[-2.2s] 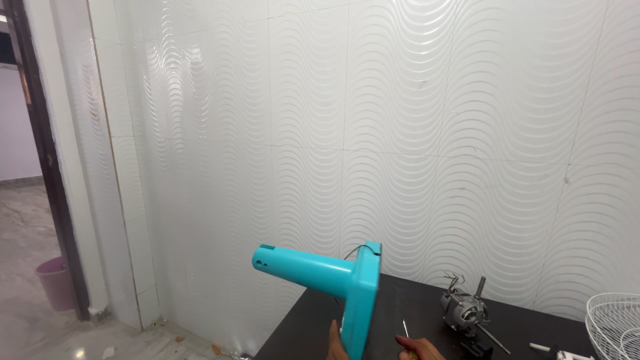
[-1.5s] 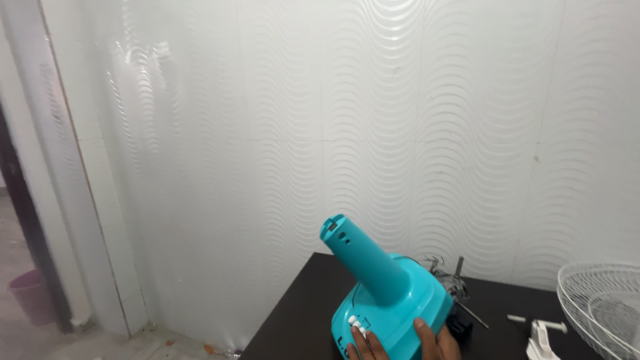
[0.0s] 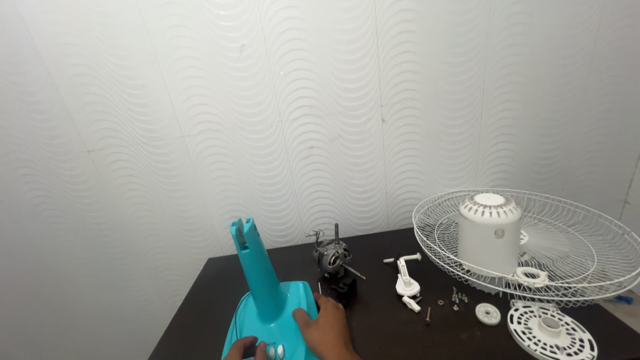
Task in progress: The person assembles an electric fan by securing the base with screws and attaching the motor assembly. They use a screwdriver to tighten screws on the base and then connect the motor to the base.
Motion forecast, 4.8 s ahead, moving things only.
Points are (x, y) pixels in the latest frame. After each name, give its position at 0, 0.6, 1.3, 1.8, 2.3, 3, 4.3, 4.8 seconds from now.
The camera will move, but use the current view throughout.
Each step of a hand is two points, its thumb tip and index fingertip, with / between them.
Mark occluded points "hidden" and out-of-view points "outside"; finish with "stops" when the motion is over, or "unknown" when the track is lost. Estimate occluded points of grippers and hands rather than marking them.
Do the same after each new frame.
teal fan base with stand: (270, 308) (267, 316) (266, 320) (252, 299) (236, 284) (227, 279) stops
yellow screwdriver: (320, 290) (309, 296) (307, 300) (321, 291) (386, 313) hidden (340, 345) (340, 345)
metal fan motor with wires: (333, 257) (333, 257) (333, 257) (333, 257) (333, 257) (325, 253) (275, 316) (287, 299)
left hand: (262, 337)/(251, 332) (282, 355)/(271, 346) outside/(292, 344) outside/(274, 319) (256, 339)/(248, 309) (247, 352)/(251, 333) (288, 346)/(261, 300) (291, 337)/(249, 309)
right hand: (299, 315)/(319, 301) (298, 311)/(316, 295) (295, 311)/(314, 297) (336, 306)/(330, 294) (397, 328)/(393, 311) (319, 259)/(346, 219) (300, 284)/(283, 293) (320, 277)/(303, 277)

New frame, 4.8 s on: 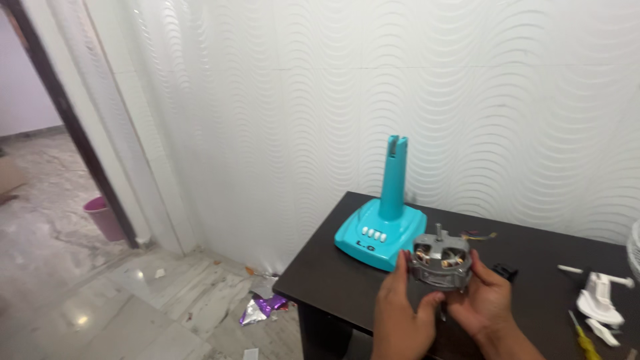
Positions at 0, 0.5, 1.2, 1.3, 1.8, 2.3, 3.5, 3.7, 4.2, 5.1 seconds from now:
metal fan motor with wires: (440, 261) (412, 269) (374, 272) (371, 271) (396, 287) (418, 296) (428, 309) stops
black plastic gearbox housing: (505, 273) (505, 273) (505, 273) (505, 273) (500, 265) (467, 277) (468, 328) (475, 322) (497, 323) (455, 316)
left hand: (440, 299)/(399, 253) (456, 298)/(381, 247) (404, 289)/(361, 244) (399, 288)/(356, 243) (413, 314)/(388, 256) (419, 327)/(417, 269) (425, 334)/(427, 280) (423, 331)/(426, 278) (422, 332)/(426, 279) (428, 331)/(431, 279)
right hand: (474, 255)/(452, 247) (447, 272)/(425, 248) (434, 267)/(424, 256) (455, 264)/(448, 257) (486, 275)/(505, 250) (466, 296)/(473, 257) (464, 352)/(475, 305) (469, 345)/(484, 301) (491, 340)/(507, 301) (456, 340)/(455, 293)

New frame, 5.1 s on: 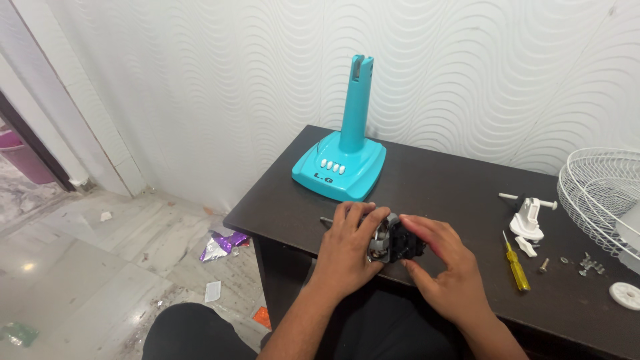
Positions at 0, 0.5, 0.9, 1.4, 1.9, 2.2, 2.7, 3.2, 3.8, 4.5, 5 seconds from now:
metal fan motor with wires: (382, 238) (400, 272) outside outside outside outside outside stops
black plastic gearbox housing: (405, 242) (435, 266) outside outside outside outside outside outside outside outside outside
left hand: (380, 259)/(385, 211) (419, 304)/(420, 230) outside/(471, 331) outside outside/(461, 353) outside/(464, 358) outside/(446, 344) outside/(443, 329) outside/(448, 336) outside/(450, 339) outside/(452, 352)
right hand: (405, 264)/(407, 221) (430, 294)/(445, 226) outside/(484, 330) outside outside outside outside outside/(452, 351) outside/(442, 346) outside outside/(449, 359)

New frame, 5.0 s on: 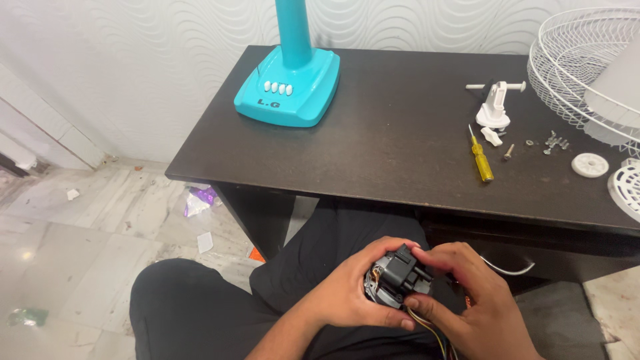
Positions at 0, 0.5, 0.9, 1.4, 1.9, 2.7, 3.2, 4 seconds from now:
metal fan motor with wires: (386, 282) (388, 286) (388, 286) (391, 294) (397, 297) (397, 298) (396, 296) hidden
black plastic gearbox housing: (404, 274) (411, 283) (411, 284) (411, 298) (417, 304) (417, 301) (420, 297) hidden
left hand: (408, 328)/(416, 250) (405, 331)/(415, 258) (405, 330)/(416, 257) (402, 344)/(418, 272) (412, 336)/(425, 275) (408, 349)/(426, 275) (404, 316)/(424, 270) (404, 273)/(409, 252)
right hand: (408, 303)/(415, 258) (419, 311)/(424, 269) (420, 311)/(425, 274) (423, 328)/(436, 283) (454, 316)/(438, 284) (424, 338)/(438, 281) (475, 291)/(485, 261) (563, 160)/(576, 152)

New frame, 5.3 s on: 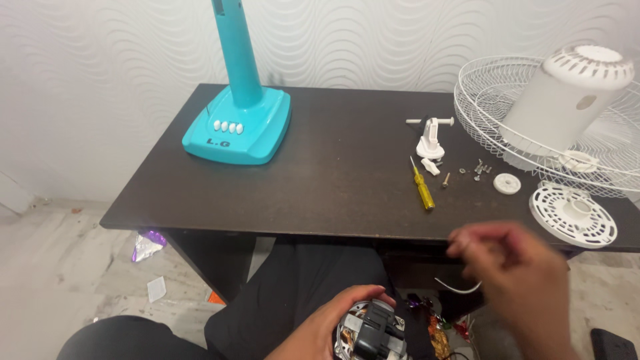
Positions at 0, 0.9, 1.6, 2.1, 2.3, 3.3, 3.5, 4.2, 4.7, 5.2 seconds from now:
metal fan motor with wires: (360, 334) (364, 345) (365, 346) (362, 339) (362, 342) (366, 347) stops
black plastic gearbox housing: (377, 330) (385, 346) (395, 342) (389, 339) (390, 343) (389, 348) (389, 353) (391, 353) (389, 355) (385, 351)
small metal screw: (463, 243) (408, 329) hidden hidden hidden (410, 335) (405, 334) (409, 333) (408, 337) (404, 337)
left hand: outside/(381, 284) outside/(395, 306) outside/(400, 308) outside/(390, 306) outside/(391, 309) outside/(388, 318) stops
right hand: (470, 240)/(469, 239) (417, 341)/(418, 329) (421, 342)/(414, 329) (420, 349)/(411, 332) (419, 350)/(411, 335) (417, 345)/(418, 331) (420, 346)/(406, 325) (415, 345)/(412, 330) (416, 346)/(413, 333) (416, 345)/(405, 329)

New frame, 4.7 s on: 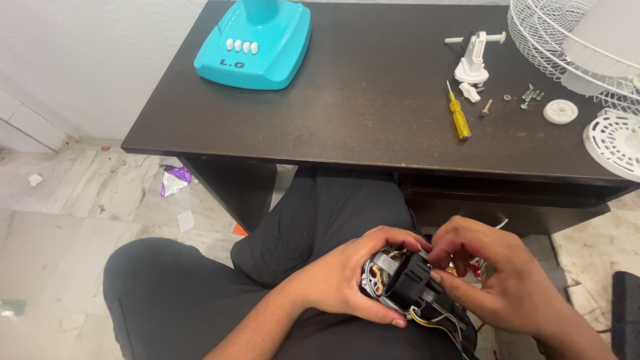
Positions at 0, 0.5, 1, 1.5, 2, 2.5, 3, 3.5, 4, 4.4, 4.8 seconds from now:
black plastic gearbox housing: (410, 281) (406, 277) (410, 283) (405, 279) (394, 281) (399, 285) (410, 281) (403, 288) (418, 280) (414, 268) (410, 271)
small metal screw: (430, 266) (426, 266) (428, 270) (422, 266) (406, 267) hidden hidden hidden hidden (433, 254) (421, 256)
left hand: (398, 327)/(413, 248) (395, 324)/(412, 244) (395, 330)/(411, 250) (391, 326)/(405, 250) (389, 327)/(399, 255) (394, 328)/(400, 256) (390, 318)/(421, 249) (376, 327)/(409, 263) (395, 321)/(422, 253) (408, 318)/(412, 242) (409, 321)/(414, 235)
right hand: (437, 275)/(436, 263) (438, 274)/(427, 258) (434, 277)/(432, 264) (429, 275)/(428, 265) (416, 278)/(416, 268) (417, 279)/(416, 266) (425, 283)/(427, 270) (420, 292)/(419, 282) (439, 279)/(441, 264) (443, 268)/(439, 248) (433, 273)/(430, 255)

